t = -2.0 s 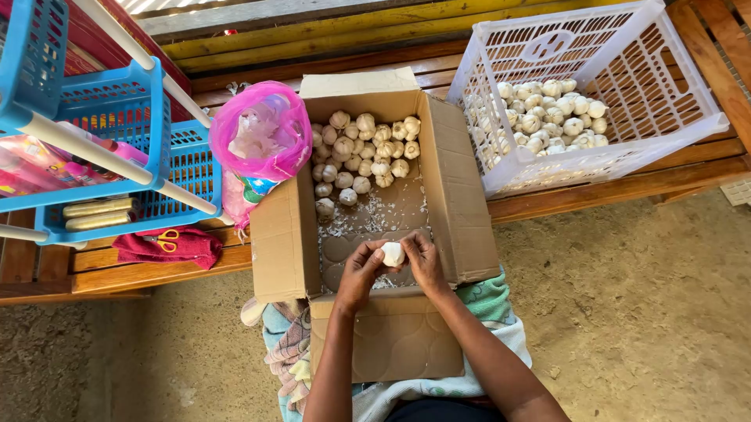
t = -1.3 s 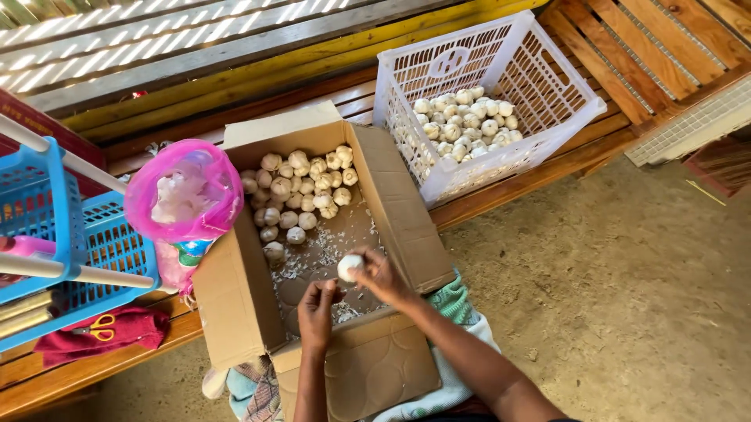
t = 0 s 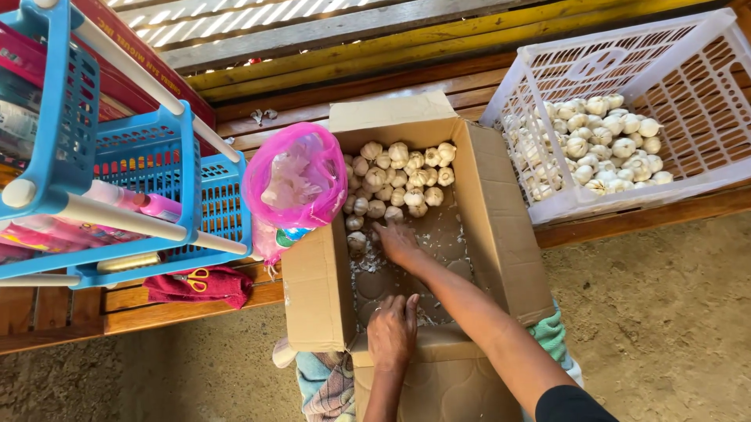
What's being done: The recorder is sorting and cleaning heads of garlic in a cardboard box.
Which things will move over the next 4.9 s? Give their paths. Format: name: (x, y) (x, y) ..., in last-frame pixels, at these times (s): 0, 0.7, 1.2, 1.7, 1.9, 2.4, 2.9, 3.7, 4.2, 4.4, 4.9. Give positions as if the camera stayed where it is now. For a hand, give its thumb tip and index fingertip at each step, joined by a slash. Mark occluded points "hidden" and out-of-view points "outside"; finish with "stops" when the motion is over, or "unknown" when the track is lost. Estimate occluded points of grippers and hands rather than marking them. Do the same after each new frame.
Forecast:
white garlic head: (377, 233) (420, 287) (427, 296) (426, 296) (422, 298) (428, 297) (428, 304) (430, 303) (598, 172) hidden hidden
left hand: (413, 296)/(403, 310) (402, 283)/(402, 267) (417, 298)/(416, 278) (424, 306)/(417, 276) (417, 302)/(415, 276) (412, 293)/(417, 277) (412, 293)/(411, 292) (412, 301)/(413, 293) (404, 308)/(401, 299) (411, 304)/(406, 299) (411, 306)/(406, 303)
right hand: (388, 239)/(374, 222) (418, 301)/(420, 272) (429, 301)/(425, 284) (435, 298)/(435, 294) (447, 281)/(442, 277) (427, 307)/(425, 278) (420, 320)/(428, 287) (422, 318)/(426, 290) (576, 179)/(604, 158) (564, 160)/(608, 132) (369, 244)/(360, 227)

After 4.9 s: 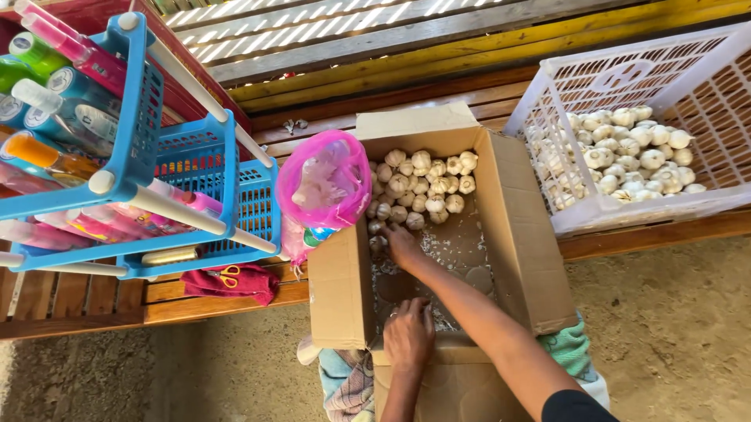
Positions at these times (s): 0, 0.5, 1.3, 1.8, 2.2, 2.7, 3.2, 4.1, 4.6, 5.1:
white garlic head: (378, 244) (411, 254) (441, 300) (440, 303) (440, 300) (447, 301) (623, 177) hidden hidden hidden
white garlic head: hidden hidden hidden hidden hidden hidden hidden hidden (398, 221) (439, 255)
left hand: (427, 307)/(423, 304) (419, 295)/(416, 282) (420, 294)/(417, 295) (442, 310)/(429, 288) (436, 305)/(426, 278) (427, 306)/(414, 276) (378, 289)/(368, 261) (381, 301)/(378, 281) (382, 297)/(379, 282) (376, 290)/(378, 273)
right hand: (388, 248)/(380, 231) (409, 266)/(404, 241) (428, 306)/(431, 277) (444, 283)/(430, 286) (451, 281)/(436, 281) (436, 309)/(432, 281) (589, 183)/(606, 157) (390, 227)/(371, 208) (408, 241)/(387, 221) (432, 270)/(428, 254)

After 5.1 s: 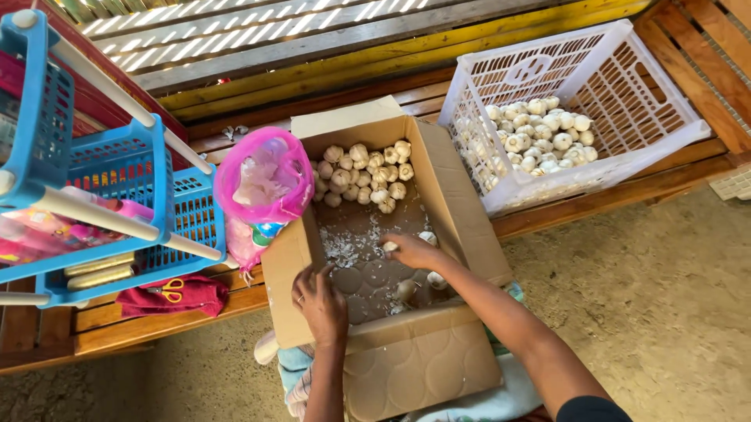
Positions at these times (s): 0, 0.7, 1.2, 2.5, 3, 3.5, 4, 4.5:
white garlic head: (405, 290) (377, 275) (371, 277) (387, 278) stops
white garlic head: (391, 246) (409, 268) (407, 262) (413, 285) (414, 285) (413, 289) (417, 285) (416, 282)
left hand: (331, 284)/(331, 267) (381, 287)/(373, 264) (362, 278)/(376, 274) (376, 279)/(382, 276) (377, 281)/(382, 274) (382, 284)/(381, 271) (390, 291)/(383, 278) (390, 291)/(380, 281)
right hand: (386, 261)/(381, 247) (402, 276)/(395, 261) (416, 260)/(400, 258) (396, 285)/(389, 272) (399, 278)/(393, 273) stops

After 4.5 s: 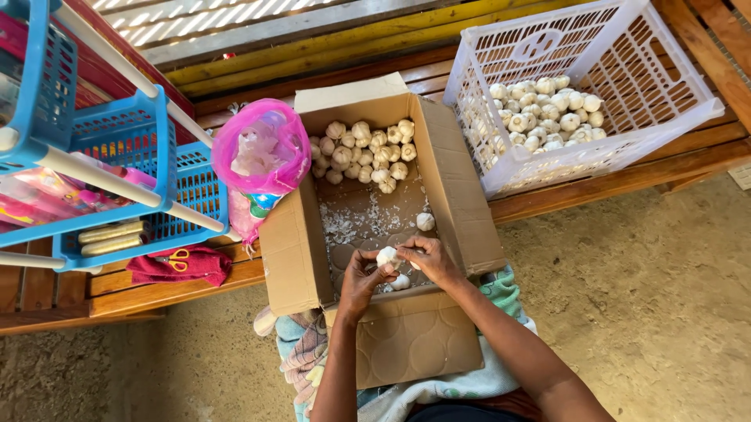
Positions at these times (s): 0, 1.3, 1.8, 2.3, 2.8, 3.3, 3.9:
left hand: (389, 266)/(381, 255) (367, 255)/(369, 242) (379, 259)/(376, 245) (391, 269)/(384, 249) (388, 271)/(384, 247) (387, 275)/(384, 253) (395, 272)/(382, 251)
right hand: (399, 254)/(395, 251) (395, 257)/(399, 254) (389, 265)/(385, 247) (394, 259)/(396, 253) (407, 251)/(409, 246) (405, 248)/(410, 247) (394, 264)/(392, 255)

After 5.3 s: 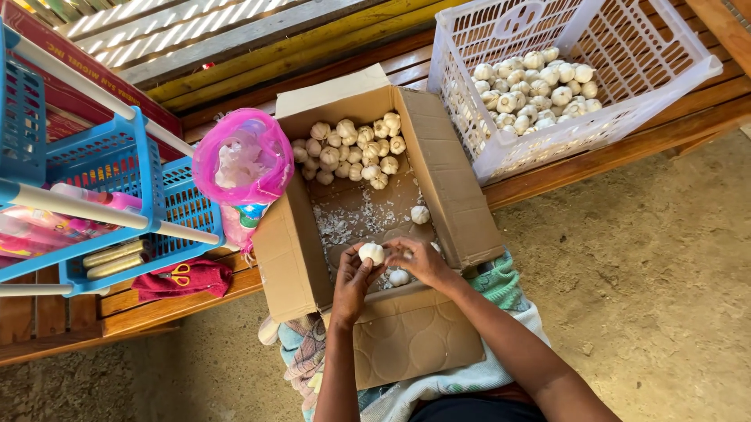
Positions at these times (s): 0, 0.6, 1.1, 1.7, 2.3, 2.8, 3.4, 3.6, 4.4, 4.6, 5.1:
white garlic head: (371, 254) (435, 179) hidden hidden hidden hidden hidden hidden hidden hidden hidden
white garlic head: (419, 215) (419, 215) (419, 215) (404, 230) (385, 249) (375, 252) (380, 259) (380, 258) (389, 244) (440, 173) hidden
left hand: (367, 258)/(366, 246) (364, 259)/(363, 254) (352, 259)/(351, 253) (351, 257)/(350, 253) (379, 263)/(373, 243) (376, 264)/(368, 246) (377, 269)/(374, 253) (373, 265)/(372, 251) (368, 264)/(371, 258) (342, 258)/(343, 251) (349, 258)/(346, 251)
right hand: (387, 258)/(384, 247) (431, 195)/(435, 173) (502, 87)/(545, 46) (416, 219)/(413, 206) (397, 231)/(388, 246) (385, 251)/(375, 241) (389, 252)/(383, 250) (389, 248)/(381, 247) (393, 248)/(386, 239) (446, 177)/(444, 171) (448, 153)/(455, 138)

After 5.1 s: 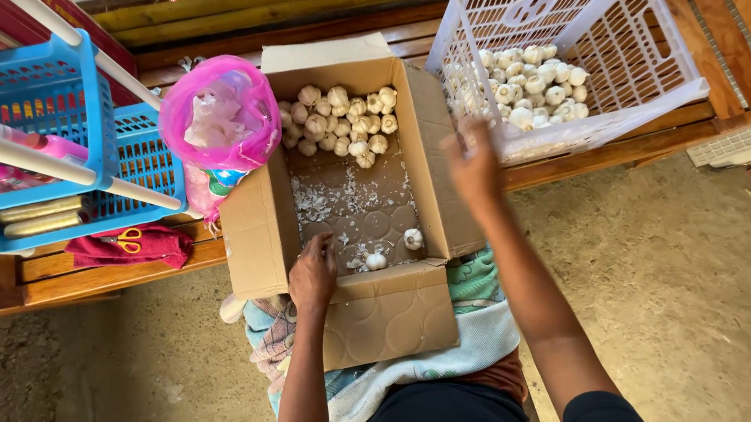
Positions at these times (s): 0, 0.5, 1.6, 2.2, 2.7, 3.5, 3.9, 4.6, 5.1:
white garlic head: (413, 238) hidden (343, 240) (332, 240) (335, 243) (339, 259) (343, 265) (334, 257) (339, 253)
white garlic head: (375, 261) (375, 261) hidden (364, 240) (389, 234) (362, 239) (361, 241) (359, 236) (366, 245)
left hand: (331, 245)/(328, 237) (347, 246)/(346, 236) (339, 241)/(341, 225) (318, 237)/(328, 222) (325, 240)/(333, 226) (356, 244)/(352, 234) (352, 242)/(350, 232) (352, 246)/(347, 239) (344, 243)/(344, 232)
right hand: (448, 141)/(457, 126) (392, 248)/(390, 242) (367, 270)/(369, 264) (371, 221)/(356, 228) (395, 196)/(375, 219) (367, 242)/(359, 229) (368, 249)/(362, 231) (369, 248)/(357, 227) (363, 244)/(353, 235)

